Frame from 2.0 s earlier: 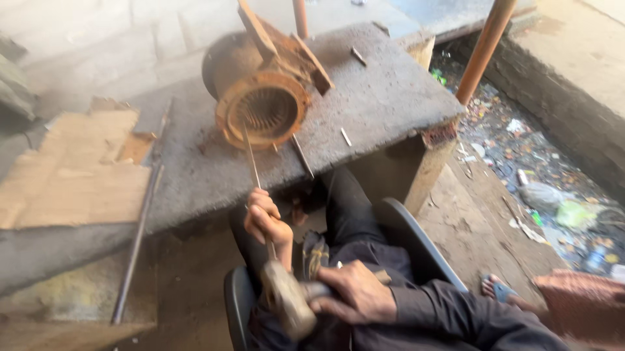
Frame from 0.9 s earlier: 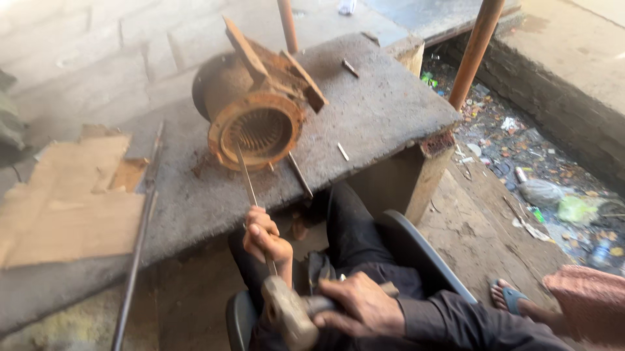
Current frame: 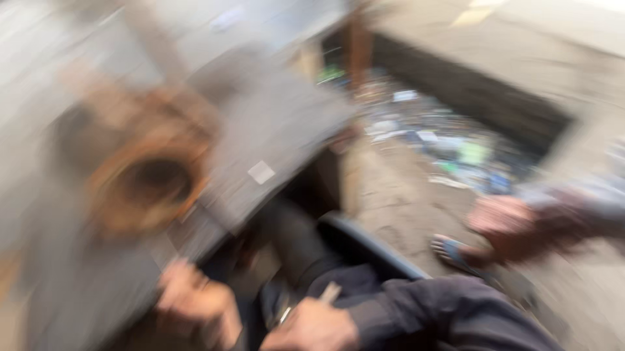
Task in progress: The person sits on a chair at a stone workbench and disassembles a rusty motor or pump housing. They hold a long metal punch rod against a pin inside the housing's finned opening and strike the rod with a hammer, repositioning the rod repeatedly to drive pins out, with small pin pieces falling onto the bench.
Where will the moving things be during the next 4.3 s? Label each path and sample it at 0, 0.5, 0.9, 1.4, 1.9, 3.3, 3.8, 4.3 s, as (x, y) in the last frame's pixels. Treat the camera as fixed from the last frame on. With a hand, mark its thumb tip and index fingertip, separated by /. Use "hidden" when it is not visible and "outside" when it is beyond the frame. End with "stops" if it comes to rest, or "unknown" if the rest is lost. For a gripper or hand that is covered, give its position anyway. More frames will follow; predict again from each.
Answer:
long flat metal punch rod: (178, 255) (146, 259) (165, 233) (191, 204) (199, 208) (210, 290) (208, 286) (220, 267)
heavy steel hammer: (308, 322) (272, 330) (268, 325) (272, 285) (299, 274) outside outside (355, 327)
left hand: (164, 288)/(196, 282) (149, 280)/(182, 276) (165, 260)/(196, 257) (190, 230)/(212, 233) (202, 241)/(223, 240) (228, 333)/(250, 313) (234, 319)/(255, 305) (241, 290)/(260, 287)
right hand: outside/(283, 342) (276, 342)/(261, 320) (274, 338)/(273, 311) (285, 290)/(284, 273) (311, 277)/(307, 269) outside/(357, 345) outside/(353, 343) (371, 336)/(353, 312)

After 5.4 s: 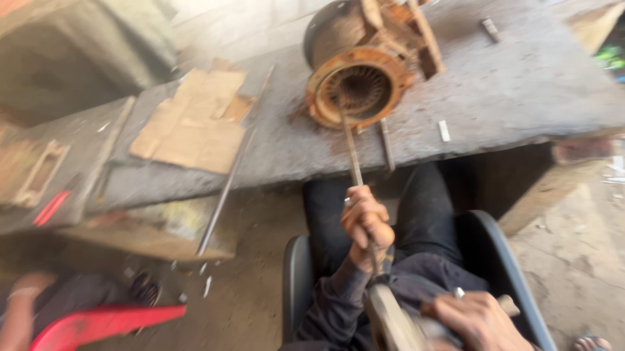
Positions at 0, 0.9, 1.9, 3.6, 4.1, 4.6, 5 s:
long flat metal punch rod: (357, 181) (355, 183) (340, 171) (334, 141) (325, 185) (312, 194) (313, 197)
heavy steel hammer: (418, 330) (410, 313) (437, 210) (469, 211) (481, 231) (489, 238) (483, 239)
left hand: (376, 206)/(380, 219) (366, 207)/(376, 219) (361, 196)/(361, 209) (368, 194)/(364, 181) (349, 236)/(354, 220) (318, 232)/(336, 228) (317, 237)/(338, 232)
right hand: (433, 343)/(433, 313) (427, 333)/(428, 310) (437, 224)/(427, 241) (463, 215)/(485, 215) (467, 234)/(491, 236) (475, 241)/(498, 238) (473, 244)/(489, 243)

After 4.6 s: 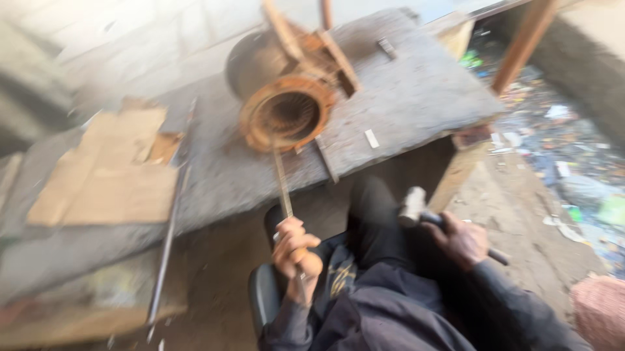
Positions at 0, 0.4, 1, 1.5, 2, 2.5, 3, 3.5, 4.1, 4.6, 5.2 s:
heavy steel hammer: (432, 218) (428, 220) (428, 243) (376, 339) (361, 350) (363, 332) (369, 282) (366, 347) (374, 335) (365, 325) (354, 317)
left hand: (303, 248)/(315, 241) (303, 253)/(316, 244) (297, 241)/(316, 238) (303, 243)/(317, 241) (309, 239)/(321, 239) (307, 235)/(317, 237) (307, 232)/(312, 239) (304, 240)/(309, 250) (304, 233)/(309, 243) (302, 228)/(307, 238) (299, 224)/(306, 234)
right hand: (422, 223)/(438, 217) (422, 227)/(433, 222) (436, 265)/(429, 249) outside/(381, 316) outside/(364, 325) outside/(375, 322) (375, 290)/(368, 278) outside/(367, 329) outside/(374, 311) (369, 337)/(368, 306) (365, 329)/(363, 306)

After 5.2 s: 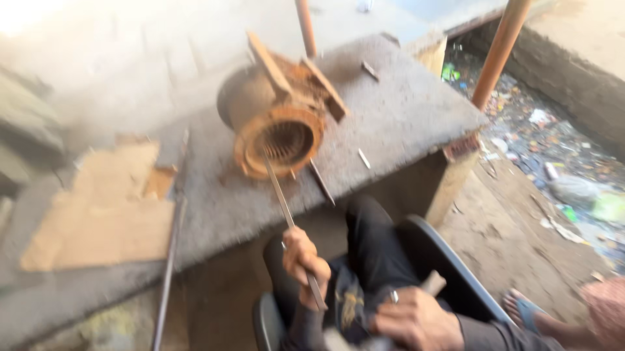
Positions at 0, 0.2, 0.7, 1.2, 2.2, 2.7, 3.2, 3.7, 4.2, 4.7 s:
long flat metal punch rod: (292, 228) (290, 228) (289, 216) (290, 212) (286, 202) (288, 208) (288, 205) (289, 203) (294, 195) (300, 186)
heavy steel hammer: (369, 339) (363, 335) (360, 318) (366, 322) (347, 229) (377, 300) (401, 328) (366, 302) (365, 294) (364, 290)
left hand: (308, 249)/(314, 257) (303, 251)/(310, 256) (303, 236)/(309, 247) (303, 235)/(310, 240) (318, 211)/(313, 225) (310, 220)/(313, 233) (309, 221)/(314, 230) (305, 215)/(312, 227) (309, 208)/(311, 224) (311, 202)/(313, 216)
right hand: (381, 350)/(377, 327) (379, 345)/(383, 323) (377, 337)/(379, 312) (371, 326)/(367, 308) (358, 250)/(358, 256) (381, 312)/(381, 284) (400, 332)/(389, 309) (372, 320)/(370, 288) (368, 304)/(367, 277) (368, 293)/(372, 269)

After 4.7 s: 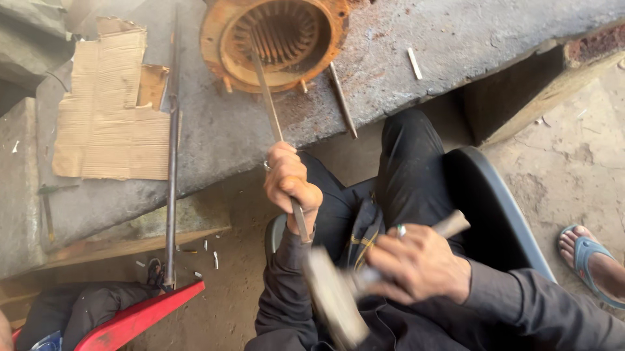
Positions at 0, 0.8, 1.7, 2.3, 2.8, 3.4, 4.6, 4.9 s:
long flat metal punch rod: (279, 140) (279, 124) (285, 180) (260, 204) (244, 253) (192, 258) (213, 273) (271, 261)
heavy steel hammer: (359, 285) (345, 262) (410, 254) (403, 235) (404, 234) (403, 239) outside outside
left hand: (290, 175)/(301, 182) (283, 156)/(295, 159) (311, 236)/(315, 235) (282, 253)/(293, 250) (249, 301)/(265, 295) (172, 334)/(216, 297) (219, 325)/(258, 300) (320, 309)/(331, 288)
right hand: (363, 290)/(376, 258) (354, 273)/(371, 245) (410, 270)/(409, 252) (403, 250)/(413, 253) (401, 245)/(416, 260) (400, 249)/(417, 266) outside outside

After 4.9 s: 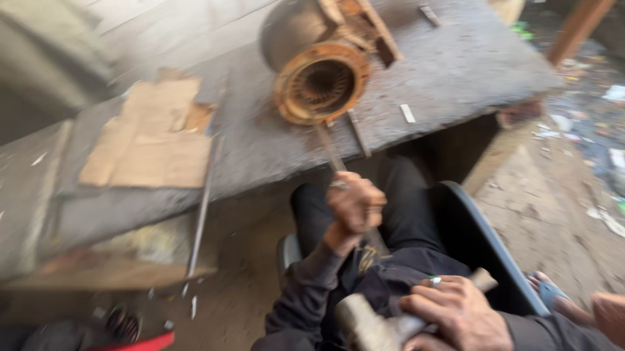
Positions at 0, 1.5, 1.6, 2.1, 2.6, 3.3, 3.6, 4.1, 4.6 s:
long flat metal punch rod: (344, 177) (341, 169) (342, 169) (342, 169) (338, 170) (337, 173) (335, 171) (329, 165) (323, 176)
heavy steel hammer: (395, 327) (426, 280) (426, 275) (421, 279) (416, 279) (411, 261) (401, 273) (400, 261) (400, 237)
left hand: (378, 199)/(378, 202) (396, 218)/(376, 216) (395, 217)/(376, 214) (396, 217)/(376, 214) (389, 217)/(368, 214) (380, 210)/(367, 205) (379, 209)/(361, 210) (372, 204)/(360, 202) (341, 226)/(332, 206)
right hand: (412, 348)/(409, 306) (427, 288)/(428, 263) (429, 284)/(430, 261) (421, 289)/(423, 267) (416, 287)/(421, 263) (410, 274)/(415, 254) (404, 285)/(416, 263) (401, 276)/(413, 256) (398, 242)/(413, 261)

